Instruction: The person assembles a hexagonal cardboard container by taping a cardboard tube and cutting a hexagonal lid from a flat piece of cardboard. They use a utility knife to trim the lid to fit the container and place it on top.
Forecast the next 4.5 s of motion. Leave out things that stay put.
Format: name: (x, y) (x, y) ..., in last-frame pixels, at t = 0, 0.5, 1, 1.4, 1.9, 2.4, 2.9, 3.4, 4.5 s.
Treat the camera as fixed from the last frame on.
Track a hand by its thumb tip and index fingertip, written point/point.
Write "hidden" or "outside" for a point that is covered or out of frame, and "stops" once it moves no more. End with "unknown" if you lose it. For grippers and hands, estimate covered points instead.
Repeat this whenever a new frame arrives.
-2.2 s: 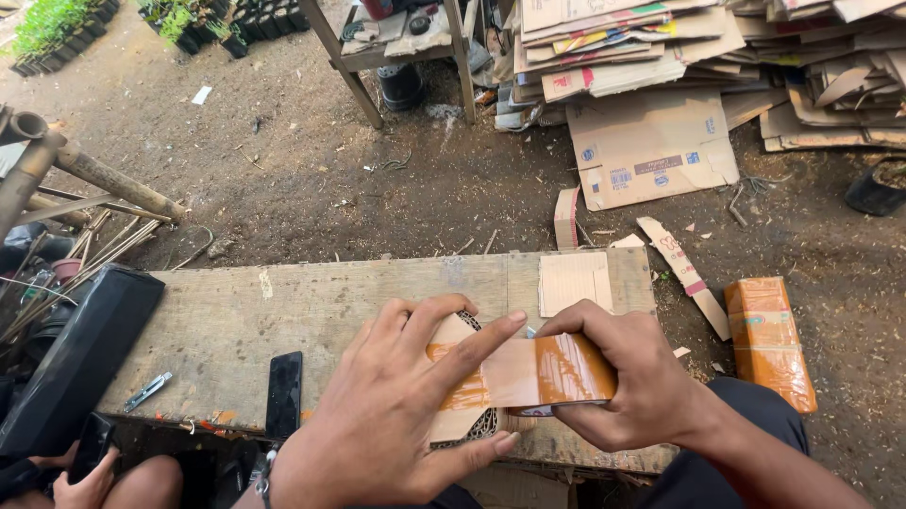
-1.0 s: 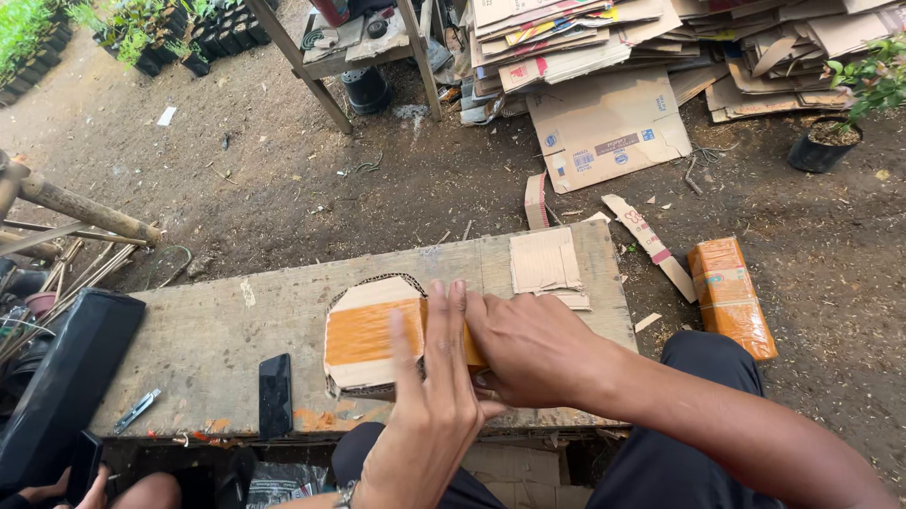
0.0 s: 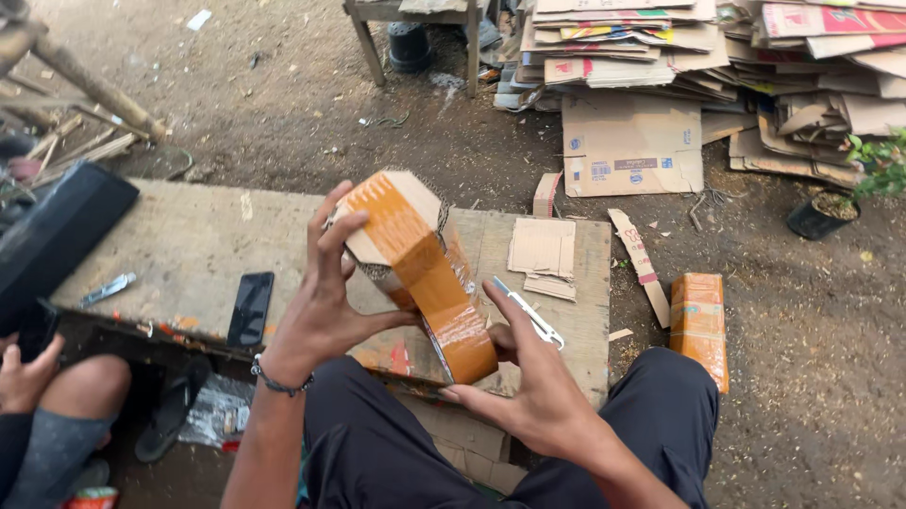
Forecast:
taped cardboard tube: (403, 254) (424, 392) (424, 392) (424, 392) (424, 392) (424, 392) (424, 392) (450, 442) (310, 482)
brown packing tape roll: (462, 346) (510, 403) (506, 405) (517, 411) (529, 434) (548, 458) (557, 490) outside outside
white utility knife: (529, 314) (529, 314) (529, 314) (573, 283) (539, 343) (619, 341) (638, 458) stops
left hand: (414, 322)/(358, 214) (506, 426)/(443, 360) (508, 398)/(471, 345) (526, 406)/(480, 352) (546, 431)/(493, 372) (574, 451)/(516, 396) (593, 493)/(521, 421) outside/(531, 454) outside
right hand: (451, 394)/(488, 278) (497, 448)/(527, 318) (533, 343)/(543, 312) (569, 295)/(569, 293) (564, 327)/(545, 321) (628, 336)/(645, 329) (579, 293)/(593, 240) (511, 458)/(416, 365) (291, 398)/(300, 341)

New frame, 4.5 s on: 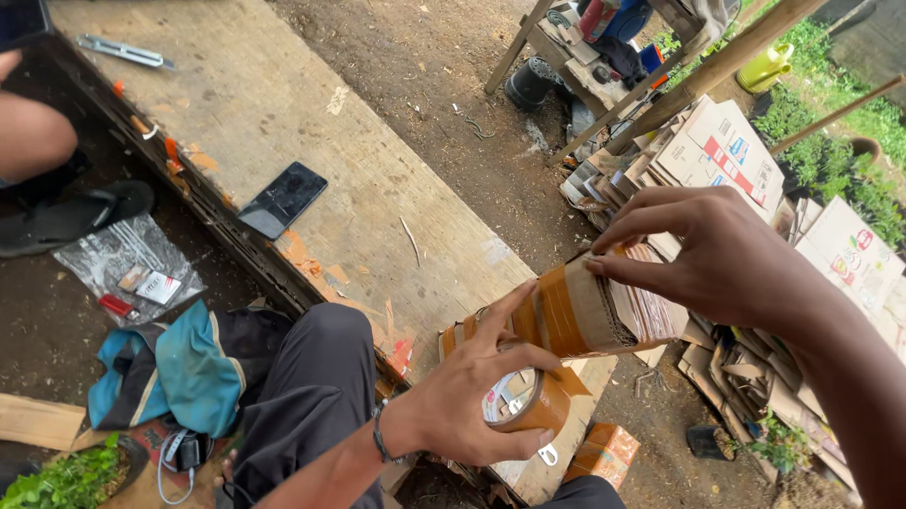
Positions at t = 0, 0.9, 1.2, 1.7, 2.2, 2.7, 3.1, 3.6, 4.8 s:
taped cardboard tube: (566, 311) (605, 332) (599, 335) (579, 327) (575, 324) (579, 333) (567, 334) (564, 352) (564, 352)
brown packing tape roll: (527, 402) (579, 419) (587, 431) (597, 430) (574, 421) (575, 430) (572, 427) (577, 435) (817, 430)
left hand: (543, 437)/(558, 370) (594, 467)/(606, 378) (614, 479)/(616, 391) (623, 484)/(628, 393) (608, 456)/(599, 379) (603, 464)/(594, 379) (598, 464)/(598, 376) (610, 470)/(591, 383) outside/(759, 316)
right hand: (593, 271)/(593, 250) (674, 269)/(641, 243) (608, 288)/(596, 263) (579, 272)/(588, 263) (559, 236)/(568, 245) (593, 328)/(583, 270) (571, 286)/(569, 286) (643, 198)/(665, 130) (689, 471)/(881, 445)

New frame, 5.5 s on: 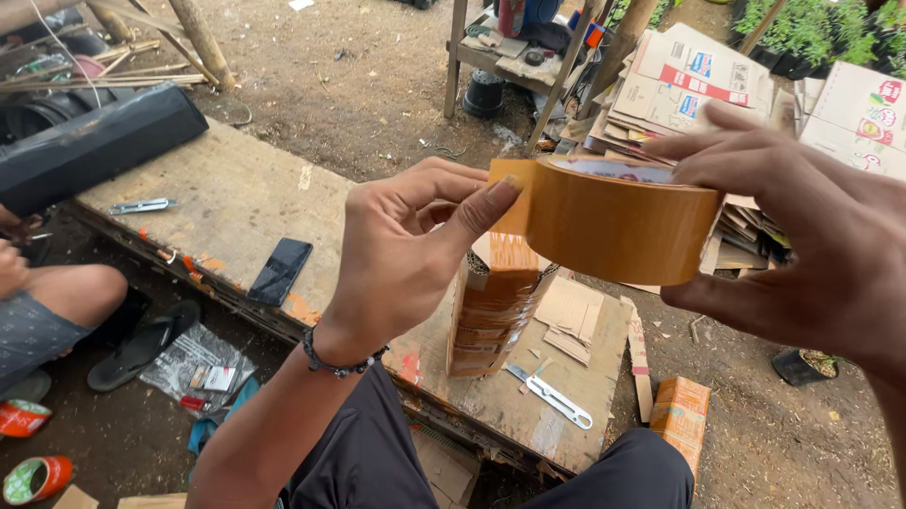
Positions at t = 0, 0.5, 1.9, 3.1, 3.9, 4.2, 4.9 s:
taped cardboard tube: (495, 300) (495, 300) (495, 300) (495, 300) (514, 294) (517, 292) (512, 302)
brown packing tape roll: (620, 219) (651, 215) (615, 242) (592, 255) (566, 285) (558, 295) (542, 309)
left hand: (499, 200)/(509, 191) (428, 208)/(431, 240) (437, 242)/(440, 274) (491, 233)/(488, 169) (561, 289)/(582, 211) (573, 302)/(590, 246) (553, 326)/(573, 274)
right hand: (662, 276)/(691, 186) (641, 226)/(643, 180) (617, 249)/(621, 220) (591, 250)/(599, 232) (561, 297)/(575, 271) (552, 302)/(566, 273) (548, 316)/(556, 302)

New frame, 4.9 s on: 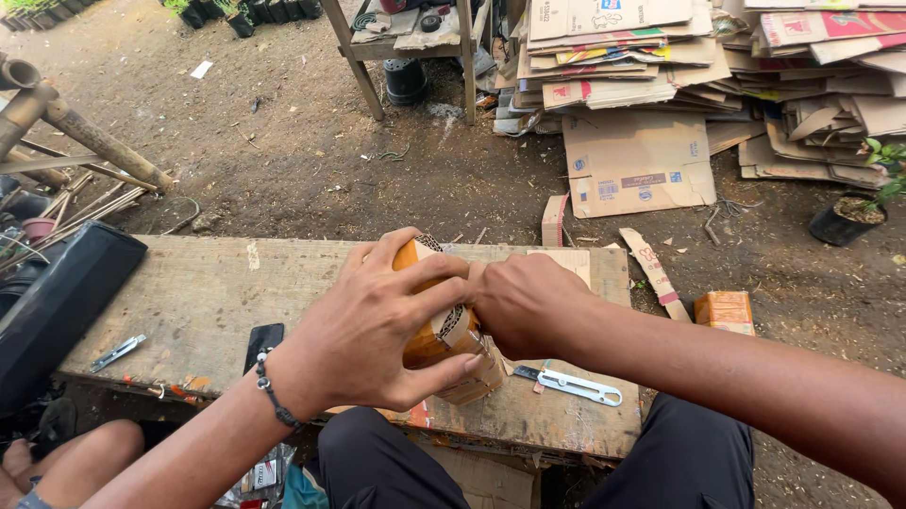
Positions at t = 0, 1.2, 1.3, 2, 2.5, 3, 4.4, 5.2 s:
taped cardboard tube: (447, 325) (422, 290) (422, 290) (422, 290) (422, 290) (405, 313) (397, 316) (397, 316)
brown packing tape roll: (484, 318) (462, 373) (467, 381) (497, 398) (492, 397) (468, 388) (428, 414) (425, 437)
white utility knife: (573, 386) hidden hidden (556, 387) (587, 325) (425, 281) (441, 354) (525, 382)
left hand: (468, 366)/(469, 291) (396, 383)/(413, 340) (418, 403)/(363, 375) (516, 383)/(449, 359) (490, 382)/(446, 343) (483, 376)/(424, 342) (433, 408)/(414, 354) (426, 423)/(410, 369)
right hand: (494, 323)/(498, 303) (464, 421)/(468, 311) (471, 426)/(476, 314) (554, 399)/(551, 363) (574, 336)/(580, 326) (411, 348)/(335, 247) (467, 347)/(475, 336) (518, 386)/(532, 374)

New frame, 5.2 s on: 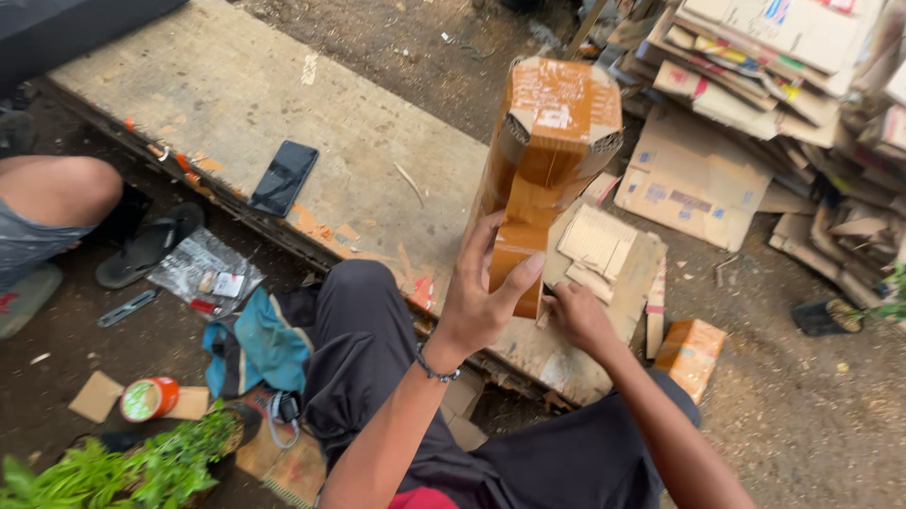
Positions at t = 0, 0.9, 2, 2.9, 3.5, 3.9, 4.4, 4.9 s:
taped cardboard tube: (538, 170) (531, 180) (558, 146) (515, 159) (509, 172) (496, 165) (467, 260) (654, 191)
brown packing tape roll: (517, 276) (518, 284) (463, 293) (411, 288) (365, 296) (334, 302) (325, 297) (325, 277)
white utility knife: (552, 296) (574, 326) stops
left hand: (535, 261)/(524, 217) (539, 276)/(516, 225) (473, 289)/(460, 245) (421, 281)/(404, 239) (378, 290)/(361, 246) (347, 294)/(329, 250) (327, 288)/(309, 251) (319, 271)/(296, 240)
right hand: (539, 297)/(556, 294) (525, 191)/(543, 112) (496, 165)/(664, 117) (514, 159)/(551, 88) (469, 236)/(564, 150) (480, 226)/(503, 182) (474, 259)/(471, 263) (672, 223)/(652, 184)

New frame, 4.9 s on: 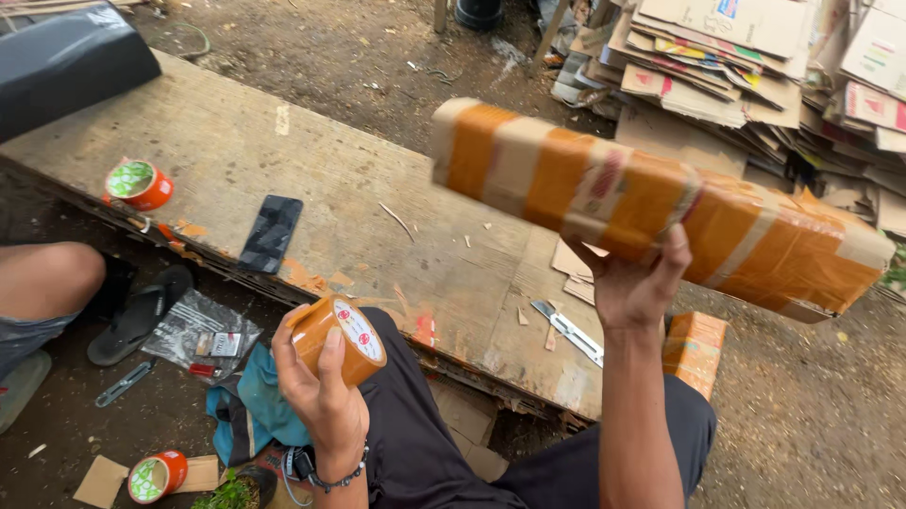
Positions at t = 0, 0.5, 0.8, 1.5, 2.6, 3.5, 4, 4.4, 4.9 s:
taped cardboard tube: (651, 209) (564, 267) (548, 263) (525, 265) (523, 241) (487, 235) (521, 267) (526, 289) (513, 273)
brown packing tape roll: (340, 342) (369, 346) (362, 324) (342, 315) (424, 279) (420, 296) stops
square cardboard piece: (572, 257) (572, 257) (572, 257) (572, 257) (572, 257) (572, 257) (614, 227) (644, 253) (752, 191)
left hand: (332, 337)/(304, 308) (366, 335)/(340, 306) (360, 314)/(336, 286) (344, 306)/(321, 285) (449, 293)/(446, 258) (468, 316)/(427, 236) (545, 324)/(513, 242) (465, 270)/(528, 280) (522, 363)/(489, 254)
right hand: (675, 242)/(647, 201) (604, 263)/(582, 264) (580, 261)/(568, 266) (481, 317)/(533, 228) (511, 307)/(529, 229) (585, 244)/(651, 229) (623, 226)/(633, 217) (670, 251)/(674, 252) (797, 233)/(815, 238)

